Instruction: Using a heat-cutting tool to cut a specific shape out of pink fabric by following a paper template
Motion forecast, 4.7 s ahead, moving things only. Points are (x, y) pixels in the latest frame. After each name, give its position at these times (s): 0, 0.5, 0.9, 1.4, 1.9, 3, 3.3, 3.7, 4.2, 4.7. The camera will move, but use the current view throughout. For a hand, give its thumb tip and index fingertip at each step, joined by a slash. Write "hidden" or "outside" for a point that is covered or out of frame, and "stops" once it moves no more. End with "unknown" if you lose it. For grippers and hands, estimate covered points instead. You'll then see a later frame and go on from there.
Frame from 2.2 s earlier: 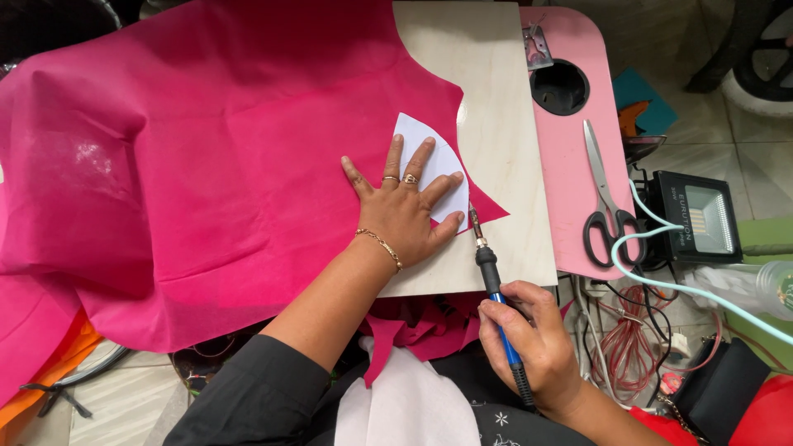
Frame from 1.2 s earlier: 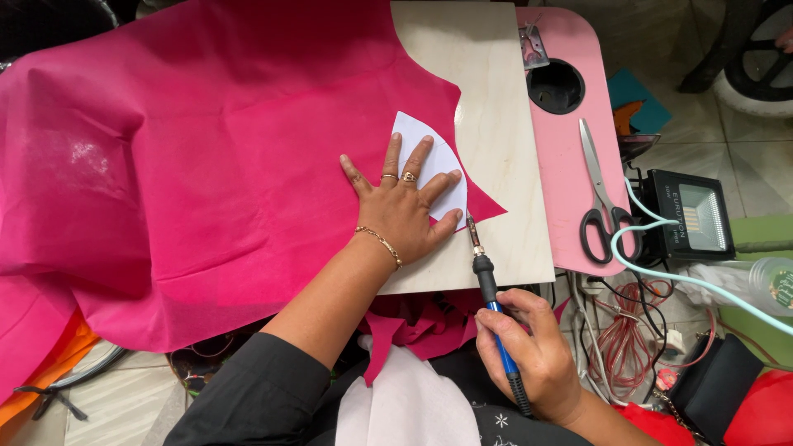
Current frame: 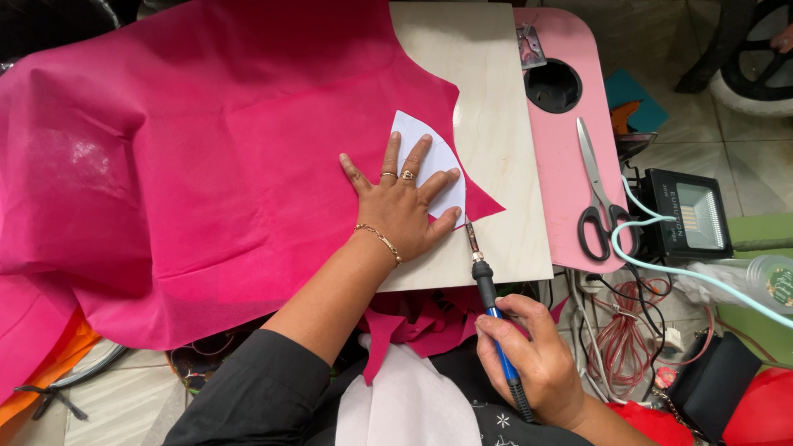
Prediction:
blue and black soldering iron: (491, 307) (538, 258) (521, 150) (533, 129) (516, 127) (524, 202) (523, 204) (527, 209) (528, 222) (526, 229)
left hand: (459, 209)/(454, 174) (459, 208)/(454, 175) (457, 214)/(450, 181) (456, 213)/(452, 181) (456, 212)/(455, 178) (459, 208)/(446, 152) (459, 209)/(445, 152) (459, 208)/(444, 152) (459, 208)/(449, 157) (459, 208)/(454, 162)
right hand: (483, 326)/(484, 321) (513, 276)/(524, 269) (479, 183)/(511, 156) (489, 170)/(522, 139) (474, 169)/(505, 136) (516, 213)/(520, 206) (517, 217)/(518, 209) (522, 224)/(521, 216) (523, 236)/(522, 228) (520, 246)/(521, 238)

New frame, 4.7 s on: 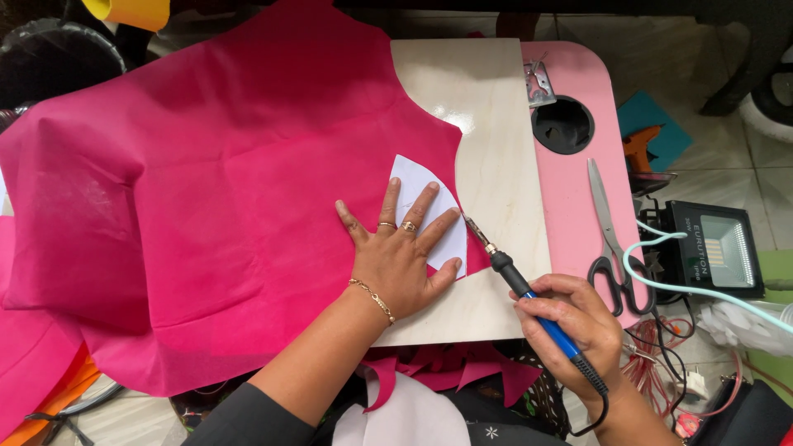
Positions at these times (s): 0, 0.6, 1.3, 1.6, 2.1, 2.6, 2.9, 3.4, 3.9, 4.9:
blue and black soldering iron: (528, 294) (524, 307) (522, 322) (520, 326) (545, 267) (523, 172) (533, 143) (488, 129) (485, 118) (524, 215)
triangular pink fabric scrap: (478, 256) (478, 256) (478, 256) (478, 256) (478, 256) (490, 235) (503, 194) hidden hidden (504, 200)
left hand: (459, 260)/(455, 209) (459, 259)/(454, 211) (460, 260)/(455, 213) (459, 261)/(456, 213) (454, 265)/(451, 218) (454, 264)/(450, 216) (453, 264)/(450, 217) (443, 242)/(437, 201) (443, 239)/(432, 201) (442, 240)/(426, 187)
right hand: (521, 311)/(522, 303) (517, 324)/(518, 315) (513, 338)/(514, 330) (513, 345)/(512, 336) (512, 281)/(531, 271) (477, 206)/(512, 175) (491, 177)/(522, 147) (443, 177)/(478, 126) (445, 170)/(472, 129) (512, 218)/(521, 208)

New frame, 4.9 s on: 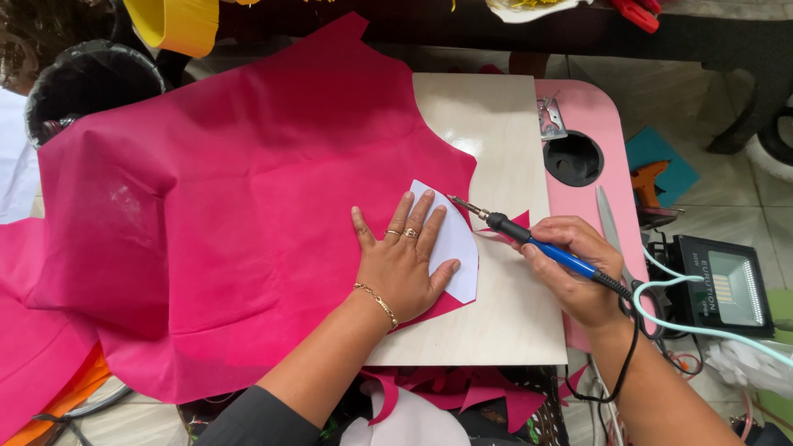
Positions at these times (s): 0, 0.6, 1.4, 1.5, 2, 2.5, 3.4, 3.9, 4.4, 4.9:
blue and black soldering iron: (535, 243) (536, 241) (536, 246) (536, 250) (538, 265) (540, 276) (538, 300) (538, 309) (540, 319) (537, 211)
right hand: (523, 245)/(532, 236) (525, 244)/(534, 235) (525, 251)/(533, 242) (526, 255)/(533, 245) (529, 270)/(535, 261) (534, 284)/(538, 274) (531, 310)/(539, 299) (531, 317)/(540, 307) (532, 330)/(543, 318) (491, 230)/(526, 209)

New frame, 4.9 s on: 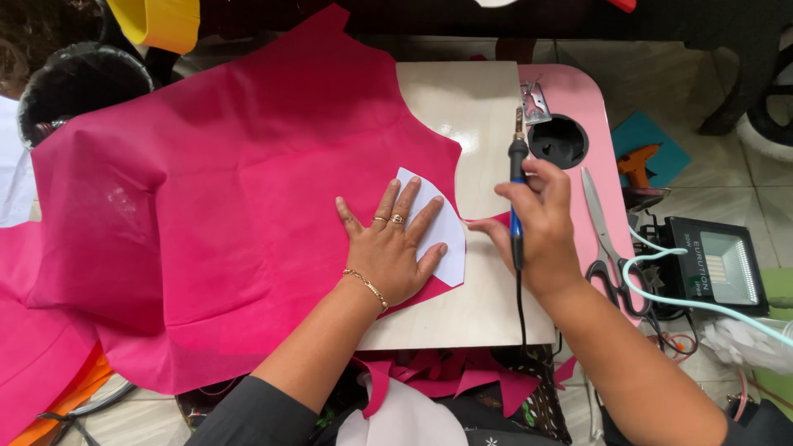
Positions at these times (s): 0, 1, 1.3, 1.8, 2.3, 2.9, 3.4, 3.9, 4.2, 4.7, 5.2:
blue and black soldering iron: (517, 190) (479, 142) (478, 129) (511, 195) (495, 187) (489, 186) (496, 189) (505, 194) (509, 199) (513, 207) (516, 214)
left hand: (442, 246)/(439, 203) (441, 247)/(439, 202) (441, 246)/(438, 202) (441, 246)/(432, 197) (442, 244)/(416, 190) (442, 244)/(416, 189) (442, 244)/(418, 189) (442, 245)/(417, 190) (442, 245)/(418, 190) (441, 246)/(418, 189) (441, 246)/(425, 189)
right hand: (473, 210)/(506, 188) (444, 177)/(468, 140) (442, 166)/(465, 136) (503, 200)/(508, 189) (486, 192)/(488, 179) (479, 191)/(482, 179) (485, 196)/(488, 183) (497, 200)/(498, 190) (501, 206)/(503, 196) (504, 215)/(509, 203) (509, 222)/(513, 209)

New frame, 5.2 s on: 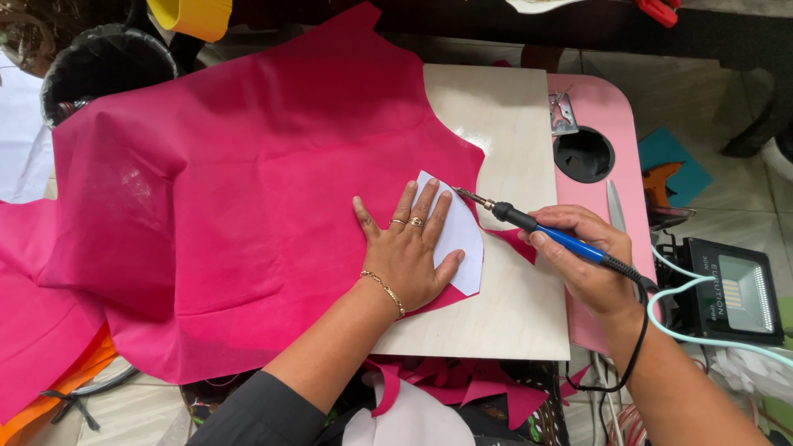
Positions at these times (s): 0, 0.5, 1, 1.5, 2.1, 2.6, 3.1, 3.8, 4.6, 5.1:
blue and black soldering iron: (540, 228) (544, 237) (544, 249) (544, 259) (547, 275) (560, 239) (498, 145) (491, 130) (559, 324) (452, 365)
right hand: (532, 235)/(537, 222) (535, 244)/(543, 230) (535, 257)/(542, 244) (537, 266)/(541, 254) (541, 281)/(544, 269) (540, 250)/(538, 241) (459, 175)/(484, 147) (455, 160)/(477, 135) (546, 327)/(558, 326) (449, 371)/(451, 365)

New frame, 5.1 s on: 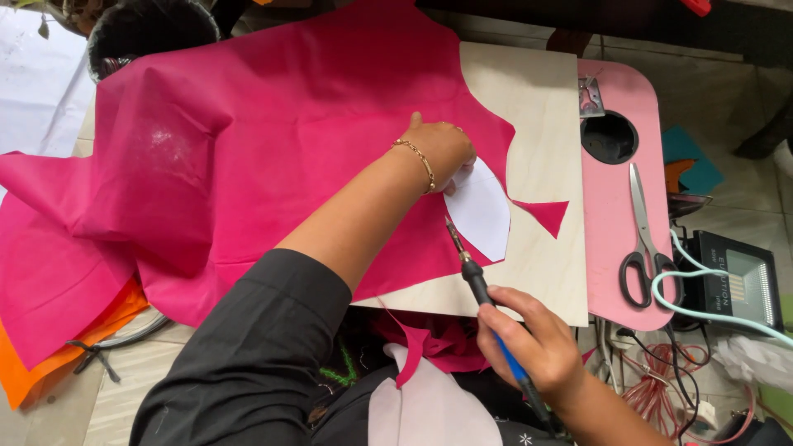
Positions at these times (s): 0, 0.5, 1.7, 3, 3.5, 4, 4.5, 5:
blue and black soldering iron: (487, 310) (459, 281) (448, 265) (447, 265) (453, 268) (459, 272) (466, 275) (476, 279)
right hand: (484, 316)/(487, 309) (461, 285)/(461, 285) (446, 265)/(446, 262) (447, 262)/(448, 259) (452, 264)/(453, 261) (456, 270)/(459, 265) (459, 274)/(464, 268) (469, 277)/(472, 272)

